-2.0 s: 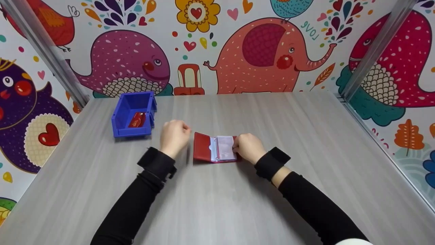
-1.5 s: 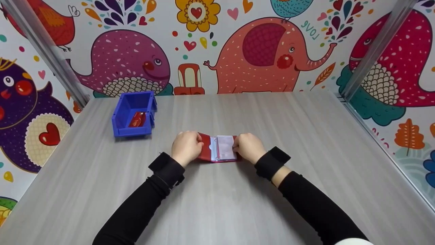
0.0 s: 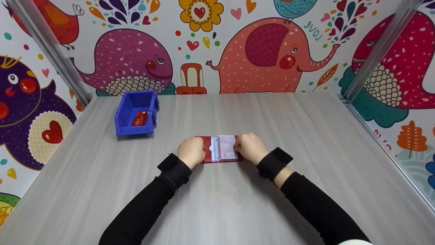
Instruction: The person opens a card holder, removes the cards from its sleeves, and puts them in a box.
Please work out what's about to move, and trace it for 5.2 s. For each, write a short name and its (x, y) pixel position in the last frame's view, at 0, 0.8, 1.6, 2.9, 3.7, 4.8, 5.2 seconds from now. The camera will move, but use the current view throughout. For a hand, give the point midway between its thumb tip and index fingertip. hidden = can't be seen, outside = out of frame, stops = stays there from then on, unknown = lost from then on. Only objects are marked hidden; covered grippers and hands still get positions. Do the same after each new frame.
right hand: (235, 152) (234, 143) (234, 144) (219, 149) (215, 152) stops

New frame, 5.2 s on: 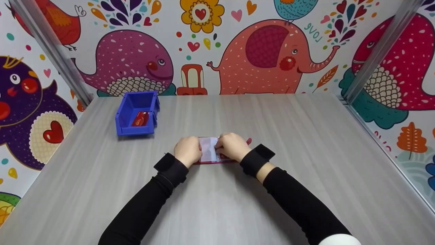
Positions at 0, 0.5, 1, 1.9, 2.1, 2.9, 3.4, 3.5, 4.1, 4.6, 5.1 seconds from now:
left hand: (196, 154) (196, 154) (196, 154) (196, 153) (196, 153) (204, 152) (212, 154) (213, 155) (216, 156) stops
right hand: (216, 153) (218, 150) (233, 144) (233, 149) stops

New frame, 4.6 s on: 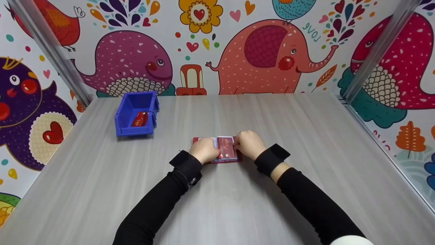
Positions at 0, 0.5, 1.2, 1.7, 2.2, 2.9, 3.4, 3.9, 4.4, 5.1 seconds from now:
red VIP card: (226, 148) (225, 148) (224, 147) (215, 146) (212, 145) (201, 136) (164, 115) (145, 109) (137, 110) (140, 119)
left hand: (216, 155) (217, 155) (214, 155) (205, 152) (200, 151) (189, 142) (154, 124) (135, 118) (127, 120) (132, 123)

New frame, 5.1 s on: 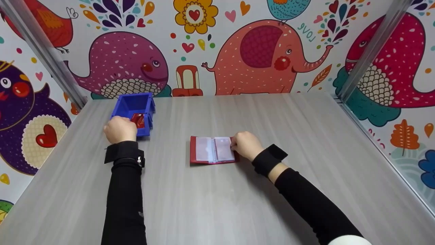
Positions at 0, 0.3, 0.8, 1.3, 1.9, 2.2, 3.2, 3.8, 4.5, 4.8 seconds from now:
left hand: (128, 125) (130, 126) (145, 125) (169, 129) (192, 142) (196, 146) (193, 153) stops

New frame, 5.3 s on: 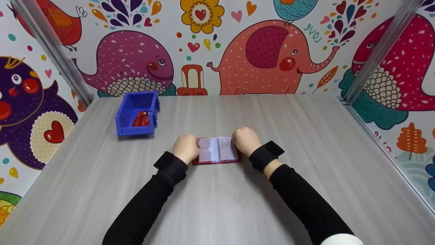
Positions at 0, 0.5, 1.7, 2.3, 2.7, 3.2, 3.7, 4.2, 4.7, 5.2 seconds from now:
right hand: (234, 144) (233, 145) (227, 142) (217, 150) (215, 152) stops

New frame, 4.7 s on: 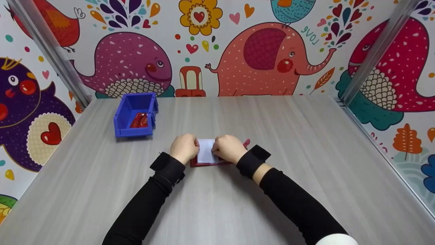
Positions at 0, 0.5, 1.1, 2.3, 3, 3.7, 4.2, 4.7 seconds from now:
left hand: (196, 151) (195, 154) (195, 153) (195, 153) (195, 153) (195, 153) (195, 154) (209, 153)
right hand: (214, 155) (214, 155) (214, 154) (232, 147) stops

